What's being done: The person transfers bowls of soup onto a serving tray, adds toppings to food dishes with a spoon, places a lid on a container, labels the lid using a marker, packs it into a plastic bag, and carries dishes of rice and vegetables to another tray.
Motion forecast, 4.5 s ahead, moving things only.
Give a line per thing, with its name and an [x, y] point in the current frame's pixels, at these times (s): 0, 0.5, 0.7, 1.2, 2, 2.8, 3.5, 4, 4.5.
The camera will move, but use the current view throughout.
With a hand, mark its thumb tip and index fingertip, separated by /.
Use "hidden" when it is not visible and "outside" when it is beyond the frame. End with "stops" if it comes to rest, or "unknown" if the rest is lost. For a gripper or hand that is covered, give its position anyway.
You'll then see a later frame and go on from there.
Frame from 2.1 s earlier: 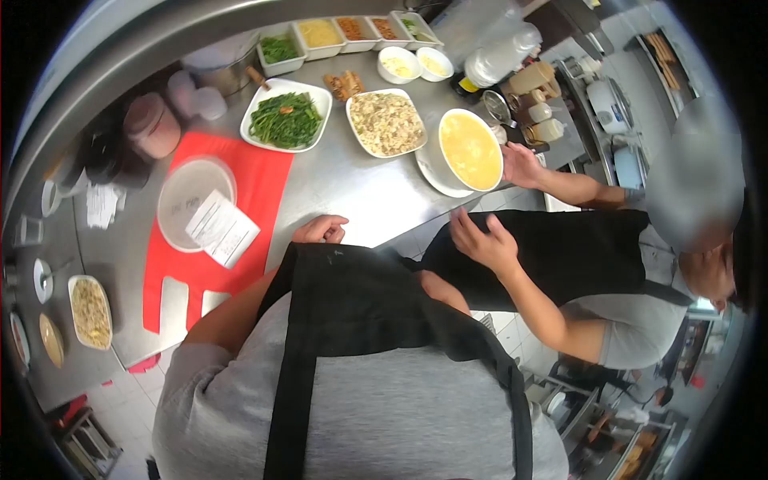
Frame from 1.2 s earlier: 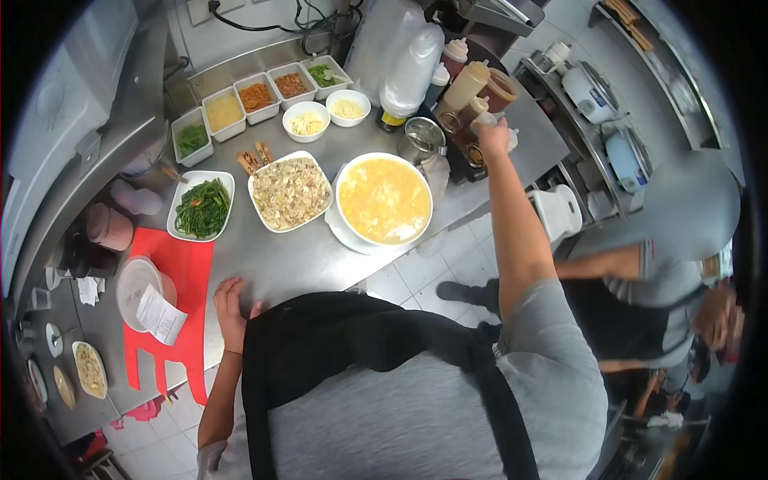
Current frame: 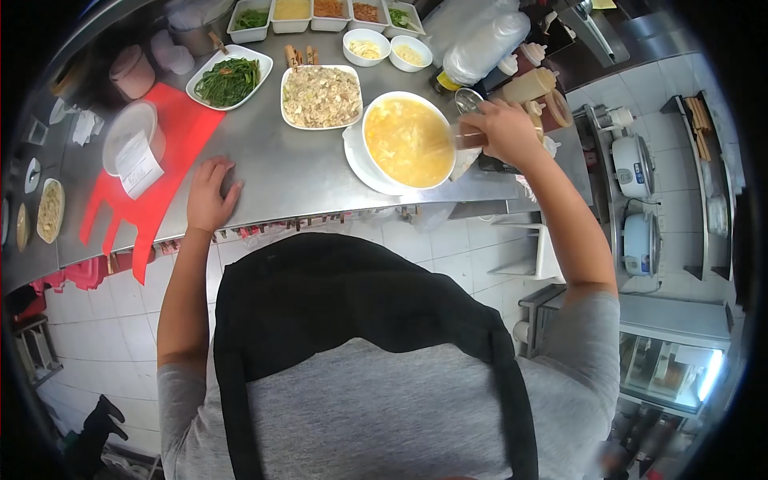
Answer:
white bowl of yellow soup with saucer: [409, 142] [409, 142] [409, 142] [409, 142] [409, 142] [406, 142] [427, 165] [529, 235] [580, 248]
brown seasoning bottle: [475, 134] [471, 131] [477, 147] [549, 116] [524, 114] stops
left hand: [235, 183]/[230, 164] [235, 183]/[229, 166] [235, 182]/[229, 166] [235, 182]/[230, 165] [333, 146]/[327, 145] [362, 122]/[362, 133] [390, 136]/[387, 142] [520, 210]/[506, 212] [579, 227]/[564, 227]
right hand: [483, 133]/[468, 122] [487, 151]/[474, 126] [494, 164]/[479, 139] [546, 105]/[555, 100] [482, 146]/[471, 145] [459, 164]/[447, 155] [479, 185]/[459, 178] [559, 256]/[544, 246] [599, 267]/[588, 260]

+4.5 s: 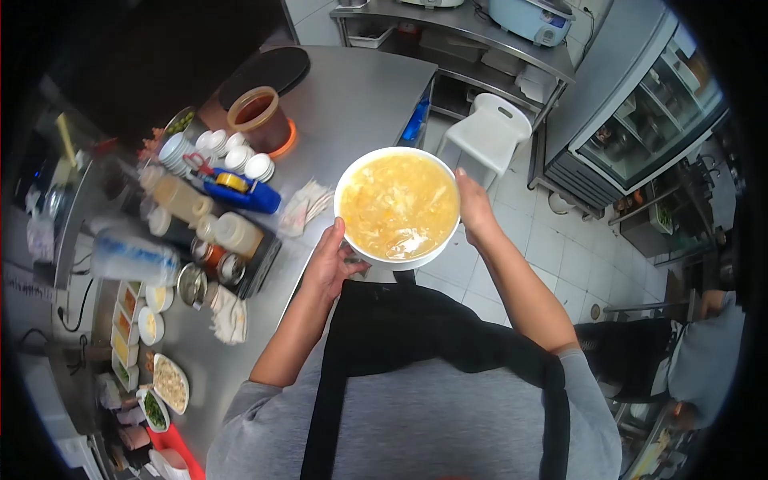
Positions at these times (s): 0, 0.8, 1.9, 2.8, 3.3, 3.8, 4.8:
white bowl of yellow soup with saucer: [397, 206] [332, 47] [259, 70] stops
left hand: [340, 218]/[353, 220] [303, 50]/[308, 63] [246, 73]/[249, 86] [390, 200]/[385, 201] [415, 353]/[413, 354] [283, 419]/[283, 422] [201, 447]/[192, 451]
right hand: [460, 170]/[441, 181] [357, 23]/[350, 35] [266, 50]/[265, 61] outside unknown

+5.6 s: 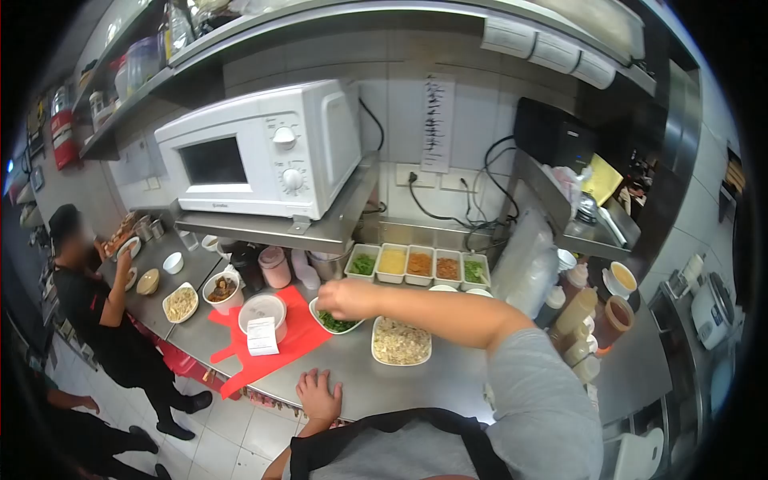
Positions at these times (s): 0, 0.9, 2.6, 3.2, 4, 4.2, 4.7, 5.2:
wooden clothespin: hidden [725, 267] [627, 298] hidden hidden hidden hidden hidden
white paper order ticket: [509, 36] [509, 36] hidden hidden [508, 35] [495, 53] [345, 380] [347, 379]
left hand: [339, 387]/[327, 372] outside outside outside outside outside [330, 393]/[325, 381] [336, 394]/[335, 386]
right hand: [336, 313]/[319, 309] [734, 290]/[737, 277] [648, 262]/[648, 259] [725, 219]/[726, 200] [549, 67]/[541, 55] [504, 55]/[505, 41] [353, 387]/[349, 372] [355, 388]/[352, 375]

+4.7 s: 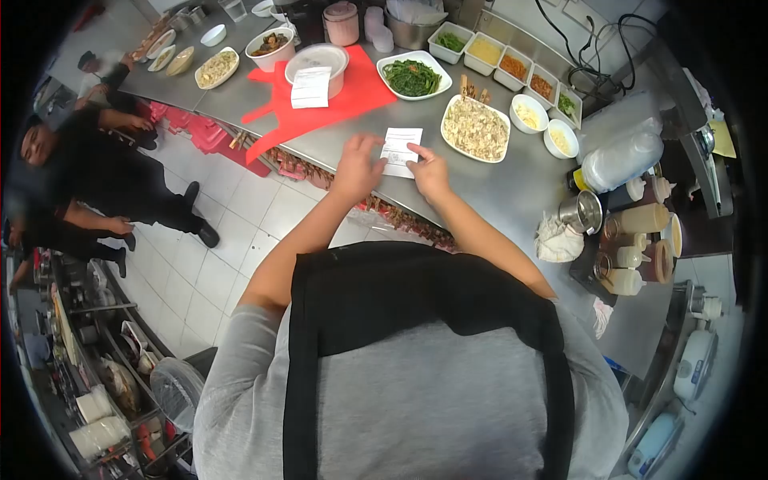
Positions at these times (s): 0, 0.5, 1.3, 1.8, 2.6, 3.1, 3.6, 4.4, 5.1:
white takeout tub of braised food: [271, 47] [271, 47] [271, 47] [271, 47] [271, 47] [271, 47] [271, 47] [254, 37] [379, 143]
left hand: [379, 161]/[378, 144] [383, 167]/[386, 156] [382, 168]/[384, 155] [381, 168]/[385, 155] [315, 247]/[301, 228] [304, 215]/[286, 197] [220, 101]/[216, 106] [232, 52]/[233, 49] [335, 140]/[341, 141]

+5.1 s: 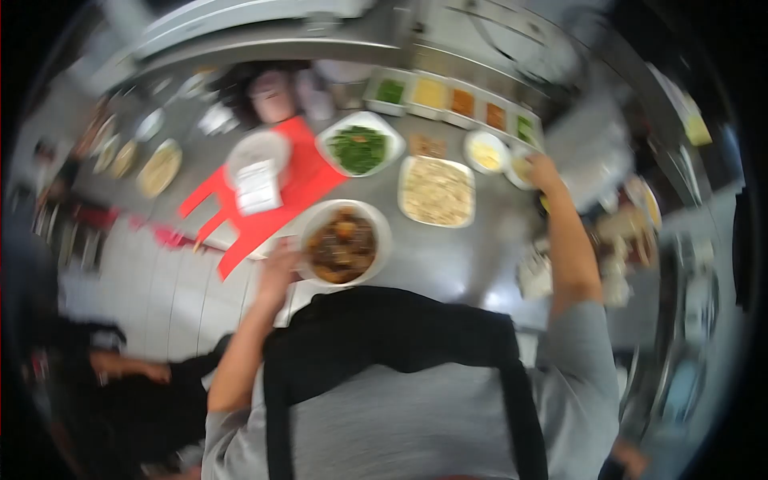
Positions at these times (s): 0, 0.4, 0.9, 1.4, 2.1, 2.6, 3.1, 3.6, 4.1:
white takeout tub of braised food: [342, 244] [395, 244] stops
left hand: [297, 254]/[303, 249] [356, 281]/[358, 280] [310, 330]/[316, 325] [313, 324]/[320, 317] [320, 328]/[325, 323] [325, 320]/[330, 314] [348, 303]/[346, 299] [273, 288]/[261, 270] [218, 264]/[210, 249]
right hand: [523, 167]/[525, 163] [522, 166]/[521, 162] [526, 156]/[530, 157] [456, 195]/[445, 188] [400, 228]/[395, 222] [409, 226]/[406, 219] [403, 247]/[402, 242] [589, 146]/[526, 91] unknown

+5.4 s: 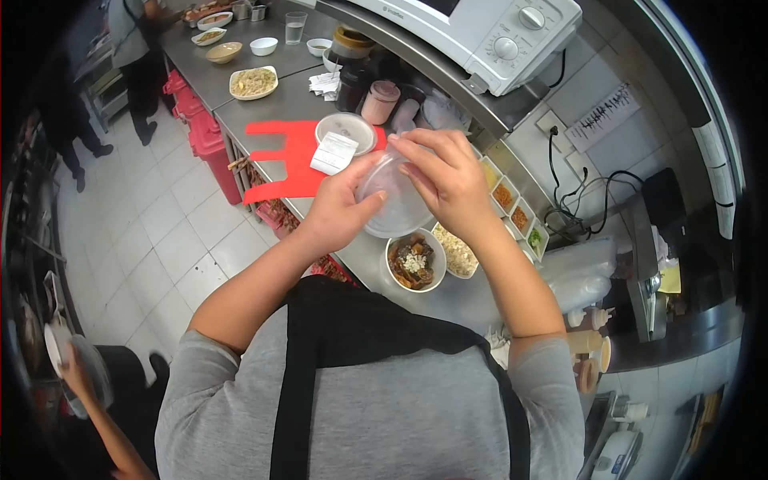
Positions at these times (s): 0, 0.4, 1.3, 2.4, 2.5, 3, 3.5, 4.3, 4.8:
clear round plastic lid: [396, 194] [388, 207] [380, 206] [337, 153] [336, 151] [340, 154] [350, 151] [400, 147] [394, 149]
left hand: [384, 195]/[389, 154] [377, 207]/[384, 165] [370, 208]/[380, 163] [339, 183]/[376, 154] [340, 185]/[377, 156] [340, 186]/[377, 155] [343, 187]/[379, 152] [376, 179]/[380, 176] [370, 178]/[376, 178]
right hand: [410, 169]/[401, 144] [404, 173]/[395, 151] [399, 171]/[387, 149] [389, 166]/[390, 155] [392, 168]/[390, 157] [395, 170]/[388, 161] [400, 168]/[391, 159] [386, 191]/[391, 179] [388, 192]/[391, 180]

